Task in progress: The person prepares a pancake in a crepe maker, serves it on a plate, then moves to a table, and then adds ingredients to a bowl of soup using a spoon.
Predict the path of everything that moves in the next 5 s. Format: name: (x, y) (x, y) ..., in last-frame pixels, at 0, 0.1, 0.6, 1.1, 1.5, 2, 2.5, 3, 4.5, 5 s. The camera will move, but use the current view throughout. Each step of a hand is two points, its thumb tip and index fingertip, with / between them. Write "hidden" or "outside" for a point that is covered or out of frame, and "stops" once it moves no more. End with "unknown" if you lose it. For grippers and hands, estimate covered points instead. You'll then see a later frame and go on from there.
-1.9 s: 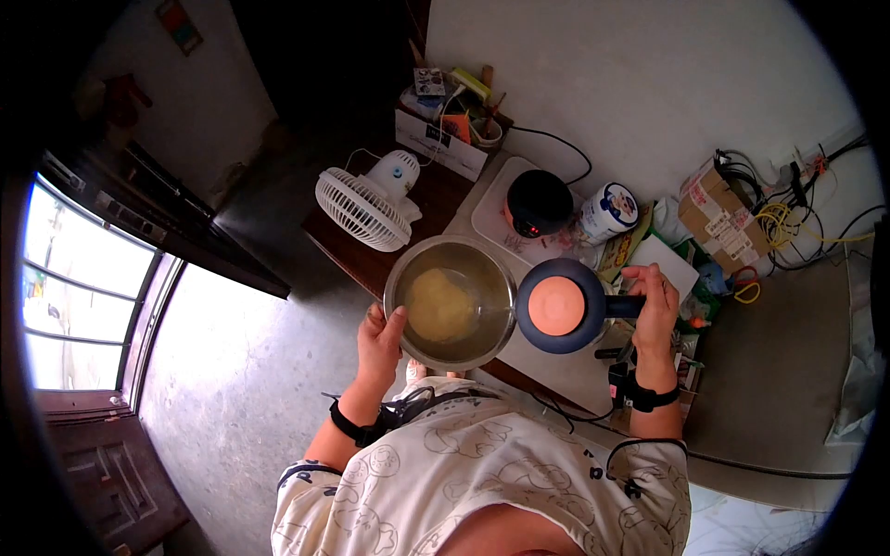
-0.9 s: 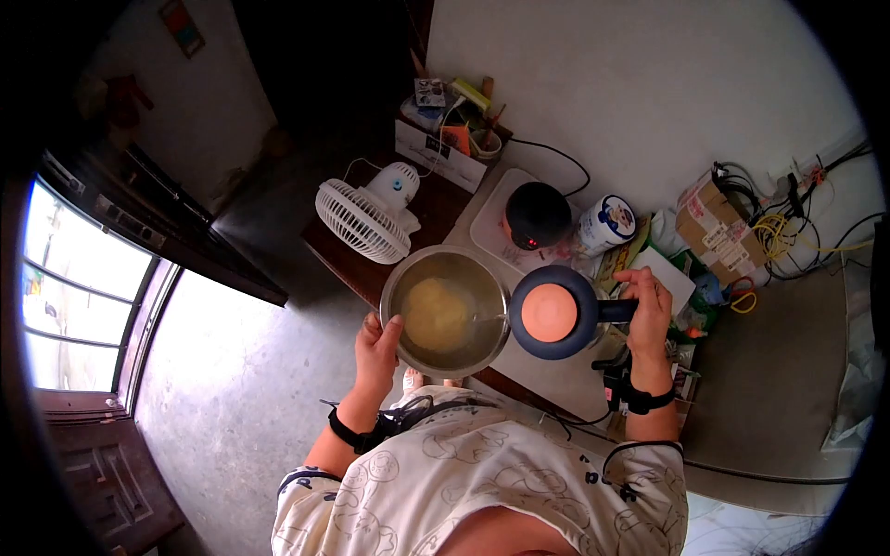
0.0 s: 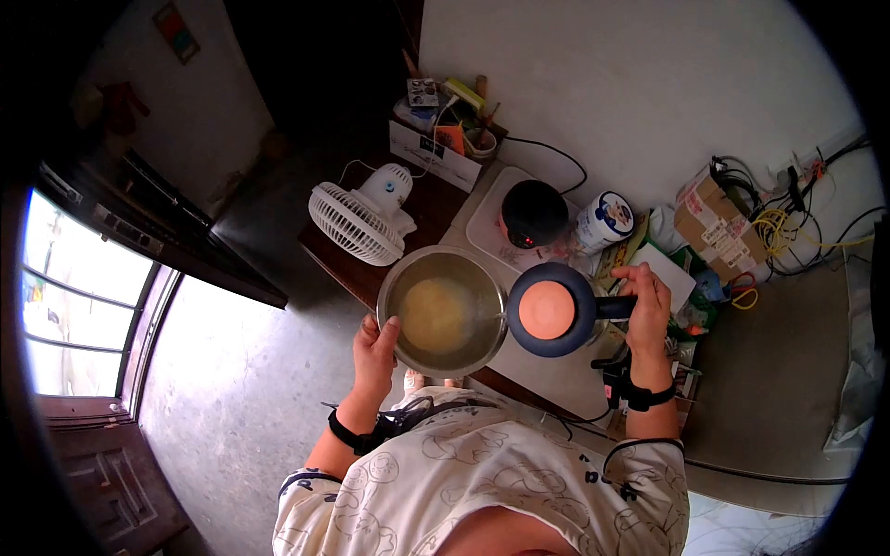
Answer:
stainless steel bowl: (442, 311) (443, 312) (454, 308) (448, 316) (435, 324) (415, 341) (357, 393) (321, 448) (312, 451) (313, 451)
glass kettle with dark and orange lid: (555, 311) (556, 311) (571, 276) (573, 194) (546, 195) (544, 199) (539, 212) stops
metal spoon: hidden hidden (608, 327) hidden hidden hidden (496, 318) (352, 467) stops
left hand: (395, 314)/(394, 321) (395, 315)/(394, 322) (407, 313)/(405, 322) (400, 324)/(395, 340) (390, 341)/(389, 352) (376, 369)/(371, 357) (323, 416)/(321, 422) (295, 465)/(295, 473) (288, 472)/(289, 475) (288, 470)/(289, 472)
right hand: (648, 260)/(619, 267) (648, 260)/(619, 269) (655, 251)/(630, 253) (639, 214)/(621, 205) (609, 207)/(590, 201) (605, 215)/(588, 205) (557, 302)/(515, 302) (366, 458)/(365, 455) (364, 452)/(363, 447) (367, 448)/(366, 446)

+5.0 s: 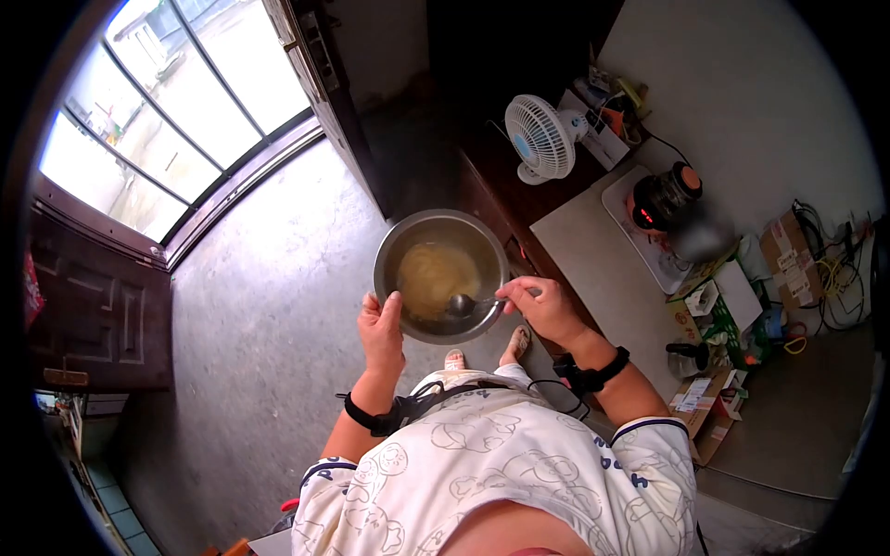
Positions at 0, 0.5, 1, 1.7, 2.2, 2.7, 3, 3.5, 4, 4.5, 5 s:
metal spoon: (483, 302) (465, 304) (446, 304) (454, 303) (452, 293) (446, 297) (477, 288) (469, 300) (477, 300) (474, 295) (466, 293)
right hand: (510, 286)/(501, 291) (488, 296)/(482, 297) (477, 298)/(469, 301) (481, 298)/(473, 299) (481, 285)/(472, 290) (475, 295)/(468, 295) (503, 280)/(499, 281) (496, 291)/(490, 297) (504, 295)/(497, 298) (502, 287)/(494, 289) (493, 283)/(486, 286)

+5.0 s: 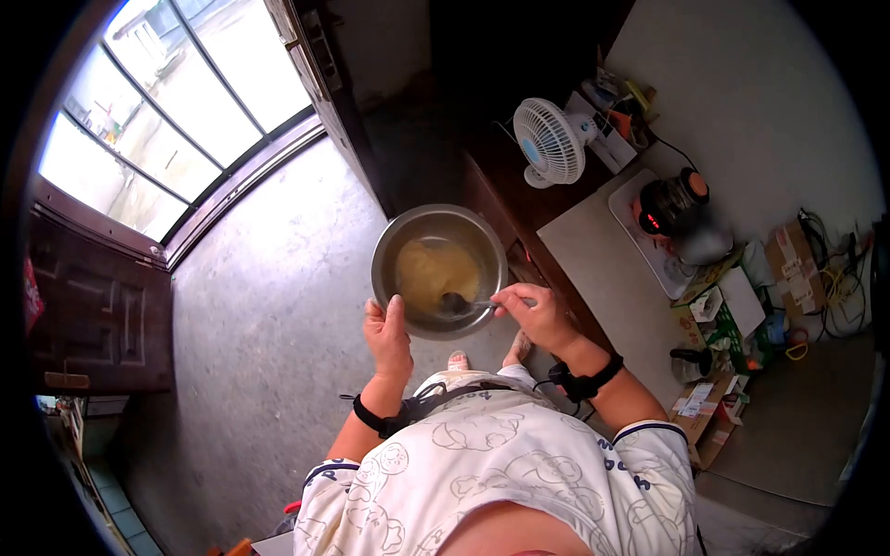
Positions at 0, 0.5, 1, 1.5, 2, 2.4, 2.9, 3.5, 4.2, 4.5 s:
metal spoon: (477, 303) (466, 308) (456, 306) (453, 306) (449, 305) (472, 299) (481, 294) (464, 298) (446, 303) (484, 296)
right hand: (505, 294)/(498, 295) (487, 308)/(485, 303) (477, 306)/(473, 302) (477, 309)/(472, 306) (466, 314)/(464, 306) (494, 301)/(490, 294) (501, 290)/(497, 288) (488, 297)/(482, 294) (473, 305)/(468, 301) (501, 296)/(499, 291)

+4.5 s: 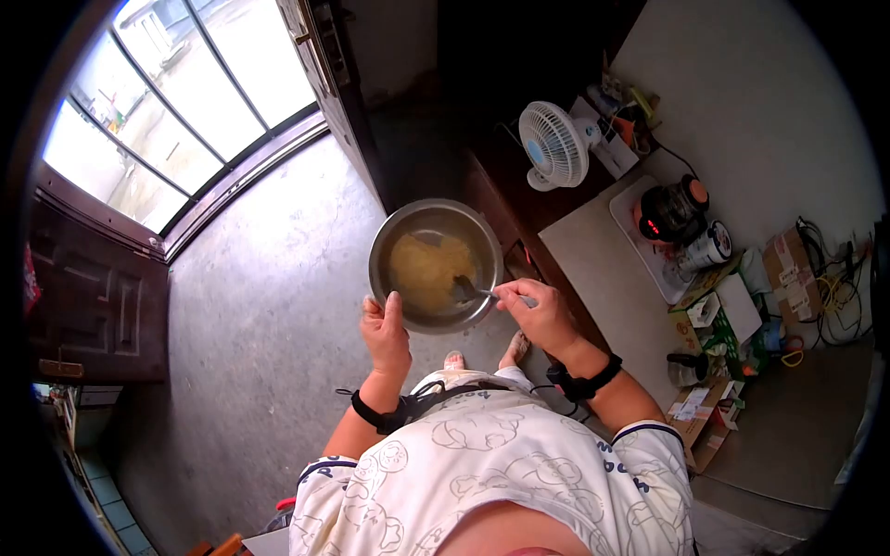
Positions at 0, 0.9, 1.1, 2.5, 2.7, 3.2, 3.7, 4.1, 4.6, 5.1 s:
metal spoon: (487, 292) (472, 294) (460, 294) (477, 295) (454, 291) (459, 296) (463, 298) (485, 298) (479, 296) (474, 300)
right hand: (505, 292)/(502, 288) (494, 290)/(487, 290) (484, 297)/(479, 294) (499, 291)/(494, 290) (477, 292)/(470, 289) (483, 292)/(477, 290) (486, 301)/(480, 294) (504, 297)/(501, 294) (497, 294)/(492, 291) (494, 296)/(488, 295)

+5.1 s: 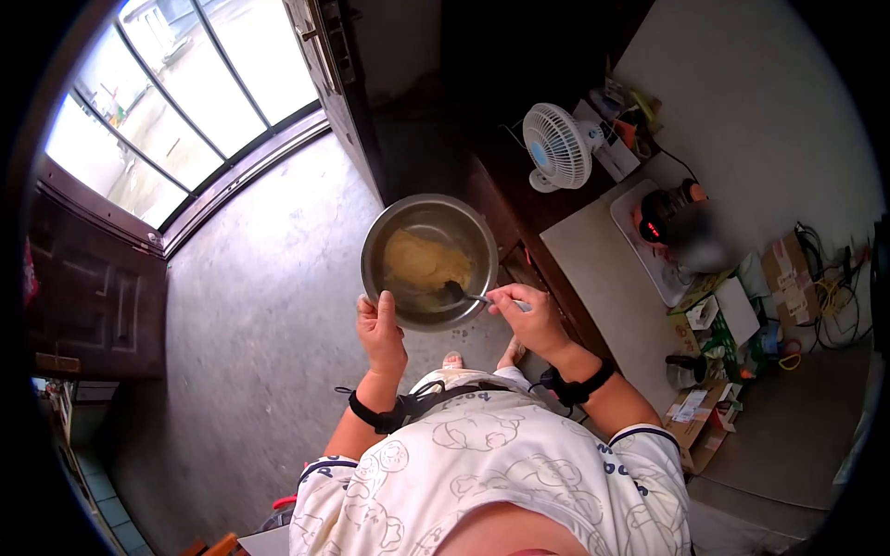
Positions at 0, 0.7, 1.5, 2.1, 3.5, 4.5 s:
stainless steel bowl: (430, 263) (442, 263) (435, 263) (434, 262) (450, 266) (457, 262)
metal spoon: (478, 297) (458, 290) (471, 292) (477, 296) (477, 292) (471, 280)
left hand: (384, 290)/(385, 300) (394, 289)/(395, 299) (387, 287)/(389, 300) (387, 293)/(389, 297) (399, 288)/(400, 298) (403, 285)/(404, 295)
right hand: (498, 293)/(493, 293) (477, 288)/(473, 287) (492, 289)/(489, 287) (490, 296)/(488, 291) (505, 288)/(498, 289) (499, 282)/(493, 281)

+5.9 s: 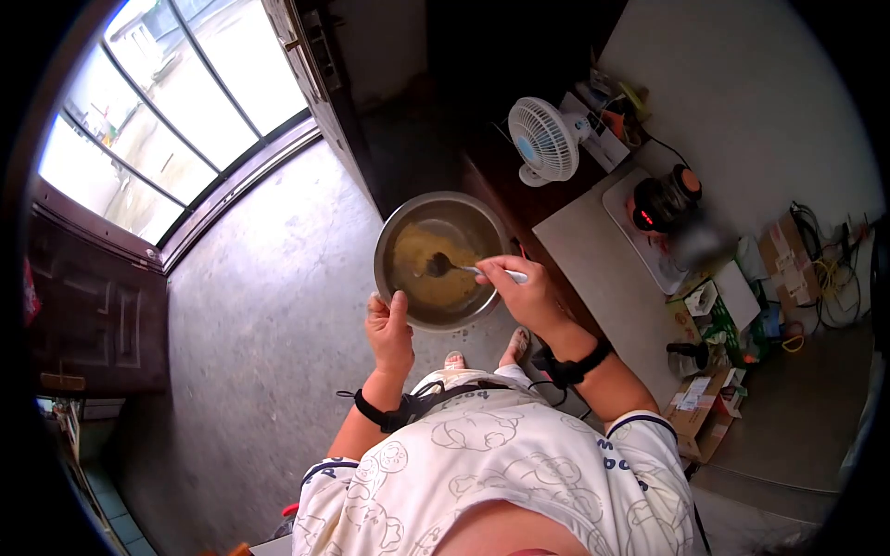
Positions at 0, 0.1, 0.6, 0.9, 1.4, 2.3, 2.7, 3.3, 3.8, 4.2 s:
stainless steel bowl: (444, 260) (449, 260) (449, 262) (436, 261) (432, 263) (424, 257) (449, 261) (438, 260) (448, 259) (446, 263)
metal spoon: (467, 270) (451, 271) (456, 269) (482, 282) (488, 276) (459, 299) (449, 254) (451, 270) (448, 257) (458, 252)
left hand: (398, 289)/(398, 299) (401, 288)/(401, 297) (400, 290)/(400, 297) (390, 290)/(392, 298) (388, 294)/(389, 302) (377, 292)/(381, 302) (399, 291)/(399, 300) (389, 289)/(390, 300) (397, 289)/(398, 299) (399, 293)/(400, 301)
right hand: (489, 266)/(483, 266) (476, 265)/(470, 265) (482, 268)/(476, 266) (501, 273)/(494, 274) (506, 265)/(501, 265) (475, 301)/(472, 298) (470, 254)/(465, 253) (474, 260)/(467, 265) (473, 252)/(467, 256) (480, 244)/(473, 248)

